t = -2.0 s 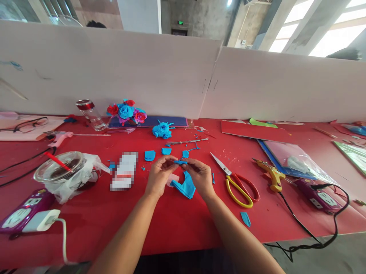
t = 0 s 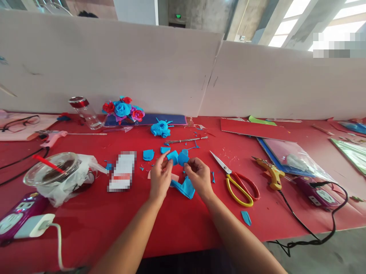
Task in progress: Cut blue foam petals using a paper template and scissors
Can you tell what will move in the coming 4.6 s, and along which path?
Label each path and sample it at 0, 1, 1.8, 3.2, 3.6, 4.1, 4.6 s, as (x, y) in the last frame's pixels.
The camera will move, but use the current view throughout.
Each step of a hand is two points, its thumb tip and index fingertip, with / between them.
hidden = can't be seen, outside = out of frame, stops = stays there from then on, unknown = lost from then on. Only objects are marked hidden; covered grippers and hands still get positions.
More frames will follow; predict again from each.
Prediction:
scissors with red and yellow handles: (233, 177) (233, 177) (233, 177) (231, 177) (232, 177) (199, 222) (199, 218)
small stack of blue foam petals: (178, 158) (180, 161) (177, 162) (174, 159) (171, 158) stops
left hand: (173, 159)/(171, 152) (176, 160)/(178, 162) (177, 162)/(178, 163) (172, 160)/(171, 161) (169, 161)/(172, 157) stops
right hand: (185, 163)/(188, 168) (185, 163)/(185, 164) (179, 168)/(178, 163) (234, 187)/(233, 176) (235, 188)/(235, 174) (218, 220)/(192, 247) (214, 209)/(193, 246)

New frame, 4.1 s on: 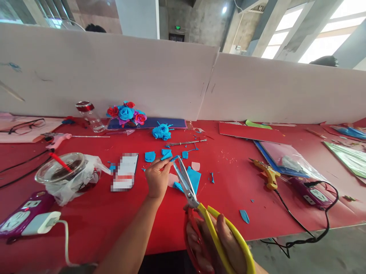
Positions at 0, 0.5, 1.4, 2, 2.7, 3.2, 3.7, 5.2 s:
scissors with red and yellow handles: (200, 215) (200, 211) (203, 208) (206, 199) (221, 198) (201, 209) (199, 207) (199, 206)
left hand: (172, 161)/(174, 157) (170, 161)/(173, 156) (170, 162)/(175, 157) (174, 168)/(180, 161) (171, 159)/(171, 155) (169, 159)/(167, 160) (170, 161)/(168, 161) (174, 163)/(170, 163)
right hand: (217, 213)/(194, 239) (214, 204)/(194, 238) (218, 194)/(193, 214) (221, 187)/(199, 202) (230, 187)/(213, 205) (214, 206)/(189, 210) (210, 205)/(187, 207) (209, 203)/(187, 204)

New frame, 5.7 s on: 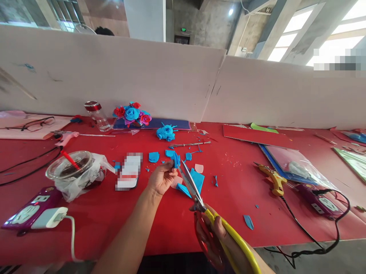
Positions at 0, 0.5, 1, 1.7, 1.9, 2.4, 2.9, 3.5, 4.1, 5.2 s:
scissors with red and yellow handles: (205, 214) (216, 176) (198, 163) (201, 168) (197, 197) (194, 205) (195, 203) (195, 205) (196, 206) (197, 202)
small stack of blue foam petals: (176, 161) (181, 162) (179, 161) (171, 160) (169, 158) (169, 157) (169, 157) (169, 158) (169, 158) (172, 159)
left hand: (174, 164)/(171, 162) (184, 167)/(184, 170) (180, 161)/(183, 166) (172, 158)/(169, 160) (167, 158)/(166, 158) (166, 157)/(166, 157) (167, 157)/(167, 156) (166, 157)/(167, 156) (166, 157)/(167, 156) (174, 159)/(171, 160)
right hand: (216, 213)/(191, 213) (201, 180)/(205, 176) (186, 164)/(191, 157) (197, 163)/(189, 167) (198, 186)/(185, 194) (193, 197)/(183, 206) (197, 195)/(185, 203) (197, 198)/(185, 205) (196, 198)/(185, 206) (199, 192)/(184, 200)

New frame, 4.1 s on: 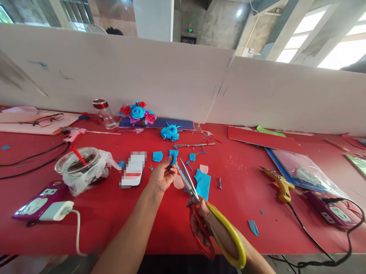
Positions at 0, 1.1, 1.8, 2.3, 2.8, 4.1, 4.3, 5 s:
scissors with red and yellow handles: (201, 207) (202, 204) (219, 194) (240, 180) (241, 181) (247, 178) stops
notched blue foam sheet: (202, 184) (202, 184) (202, 184) (202, 184) (202, 184) (204, 187) (204, 178) (199, 162)
left hand: (170, 157)/(171, 155) (178, 159)/(175, 160) (174, 157)/(172, 158) (173, 149)/(172, 147) (169, 150)/(170, 148) (195, 195)/(193, 191) (198, 187)/(195, 177) (192, 171)/(192, 168)
right hand: (201, 199)/(189, 206) (204, 194)/(188, 201) (215, 188)/(206, 196) (231, 179)/(238, 177) (230, 178)/(238, 176) (202, 187)/(206, 186) (202, 179)/(201, 175) (199, 165)/(197, 167)

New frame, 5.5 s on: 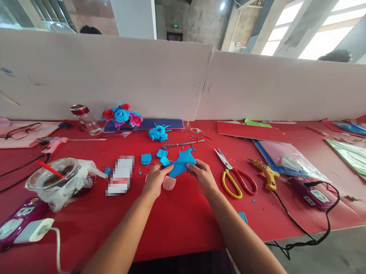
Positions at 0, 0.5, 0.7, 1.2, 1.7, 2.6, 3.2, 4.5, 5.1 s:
scissors with red and yellow handles: (233, 172) (233, 172) (233, 172) (233, 172) (233, 172) (233, 172) (233, 172) (193, 197) (188, 193)
notched blue foam sheet: (181, 163) (182, 169) (193, 152) (193, 151) (177, 153) (176, 155) (178, 156) (156, 143) (159, 149)
large pink paper petal template: (169, 183) (169, 183) (169, 183) (171, 183) (174, 166) (176, 166) (177, 168) (164, 152) (168, 157)
left hand: (175, 163)/(176, 161) (171, 161)/(170, 156) (147, 156)/(149, 154) (175, 180)/(172, 181) (172, 163)/(172, 163) (174, 164)/(171, 163) (179, 169)/(179, 165) (161, 149)/(158, 149) (167, 154)/(163, 152)
right hand: (186, 164)/(187, 168) (187, 170)/(191, 174) (197, 159)/(198, 161) (194, 160)/(197, 159) (180, 164)/(181, 162) (181, 166)/(177, 162) (179, 168)/(179, 167) (186, 206)/(186, 187) (184, 189)/(180, 189)

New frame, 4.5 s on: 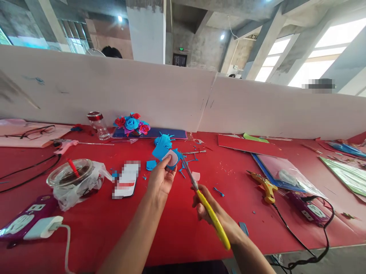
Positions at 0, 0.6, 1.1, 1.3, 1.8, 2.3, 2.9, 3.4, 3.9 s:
scissors with red and yellow handles: (201, 197) (195, 196) (197, 196) (198, 196) (201, 200) (218, 201) (224, 204) (221, 204) hidden
notched blue foam sheet: (164, 150) (166, 155) (169, 155) (170, 154) (172, 156) (182, 159) (194, 169) stops
large pink paper petal template: (171, 158) (175, 164) (176, 166) (177, 166) (176, 168) (181, 174) (186, 182) stops
left hand: (170, 156)/(166, 155) (174, 161)/(171, 159) (175, 163)/(173, 160) (175, 163)/(173, 160) (176, 164)/(175, 161) (183, 169)/(182, 167) (190, 181)/(190, 180) stops
right hand: (194, 206)/(191, 191) (191, 192)/(185, 193) (190, 194)/(186, 192) (191, 194)/(188, 195) (192, 198)/(193, 199) (217, 202)/(207, 202) (217, 209)/(213, 205) (217, 211)/(210, 201) unknown

